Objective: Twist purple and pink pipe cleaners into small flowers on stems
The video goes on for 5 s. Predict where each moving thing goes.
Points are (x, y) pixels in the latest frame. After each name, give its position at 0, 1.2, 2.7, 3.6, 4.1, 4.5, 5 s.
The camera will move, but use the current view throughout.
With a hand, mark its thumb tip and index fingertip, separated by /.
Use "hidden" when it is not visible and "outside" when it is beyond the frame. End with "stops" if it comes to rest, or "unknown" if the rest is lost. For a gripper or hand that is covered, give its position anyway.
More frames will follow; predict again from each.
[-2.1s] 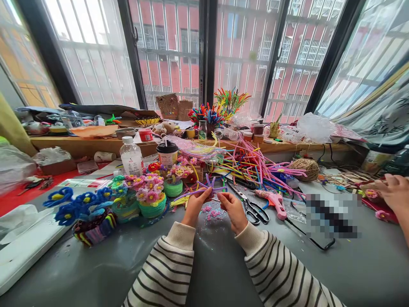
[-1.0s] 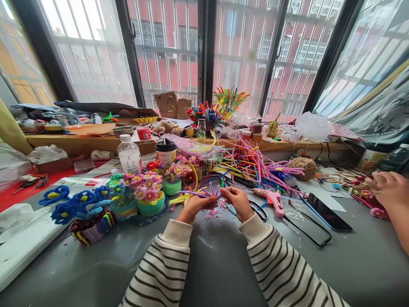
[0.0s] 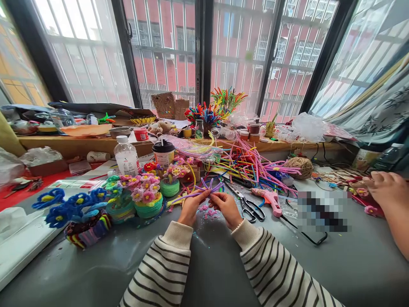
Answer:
purple pipe cleaner flower piece: (209, 190) (212, 195) (215, 200) (211, 191) stops
left hand: (210, 191)/(209, 193) (216, 198)/(215, 198) (217, 204)/(216, 205) (211, 193)/(209, 193) stops
right hand: (211, 195)/(210, 197) (218, 193)/(217, 195) (222, 197)/(222, 201) (220, 191)/(220, 192) (223, 188)/(222, 191) (216, 197)/(216, 197) (216, 193)/(218, 192)

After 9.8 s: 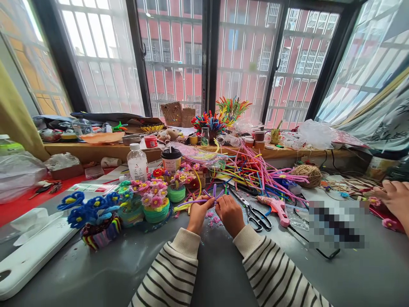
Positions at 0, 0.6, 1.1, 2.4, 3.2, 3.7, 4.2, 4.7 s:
right hand: (219, 203)/(217, 205) (221, 202)/(220, 205) (218, 203)/(217, 204) (219, 201)/(217, 202) (224, 196)/(226, 199) (224, 197)/(226, 200) (222, 198)/(220, 198) (224, 197)/(222, 199)

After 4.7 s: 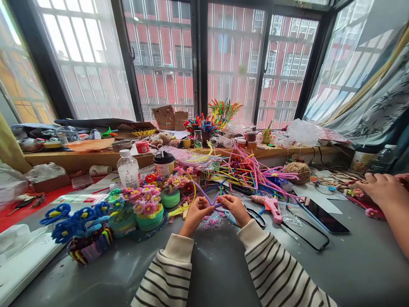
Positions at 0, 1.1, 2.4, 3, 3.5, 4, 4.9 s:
purple pipe cleaner flower piece: (210, 203) (211, 201) (211, 200) (212, 201) (212, 198) (202, 195) (204, 198)
thin silver twist tie: hidden (223, 198) hidden hidden hidden (218, 209) (226, 210)
left hand: (216, 207)/(207, 203) (215, 206)/(212, 203) (212, 203)/(209, 202) (211, 201)/(209, 202) (212, 203)/(211, 203) (206, 199)/(202, 199) (208, 202)/(205, 201)
right hand: (220, 198)/(218, 201) (227, 191)/(223, 194) (218, 206)/(215, 206) (218, 207)/(213, 209) (218, 202)/(217, 202) (225, 211)/(227, 210) (232, 212)/(230, 210)

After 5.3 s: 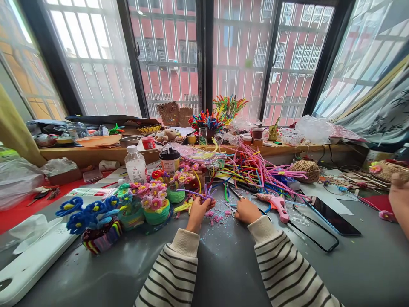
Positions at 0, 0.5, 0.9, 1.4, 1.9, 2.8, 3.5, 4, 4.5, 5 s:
purple pipe cleaner flower piece: (206, 194) (206, 194) (205, 194) (206, 194) (206, 195) (207, 196) (207, 195) (214, 199) stops
thin silver twist tie: (233, 211) (230, 200) (218, 205) (217, 206) (217, 207) (217, 207) (224, 199) (221, 201) (221, 200) hidden
left hand: (211, 198)/(208, 196) (211, 198)/(209, 197) (208, 199)/(207, 201) (209, 200)/(207, 201) (207, 201)/(207, 199) (206, 201)/(207, 199) (214, 199)/(212, 199) (219, 204)/(217, 204) (218, 201)/(219, 203) (218, 200)/(215, 201)
right hand: (237, 212)/(237, 208) (232, 201)/(234, 204) (216, 210)/(224, 210) (215, 212)/(223, 212) (217, 214)/(224, 215) (217, 215)/(223, 217) (228, 207)/(230, 211) (223, 202)/(220, 201) (225, 201)/(223, 201) (224, 205)/(219, 205)

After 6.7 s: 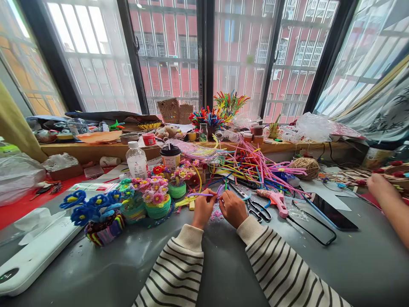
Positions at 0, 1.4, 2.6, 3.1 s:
left hand: (217, 196)/(217, 198) (217, 195)/(213, 193) stops

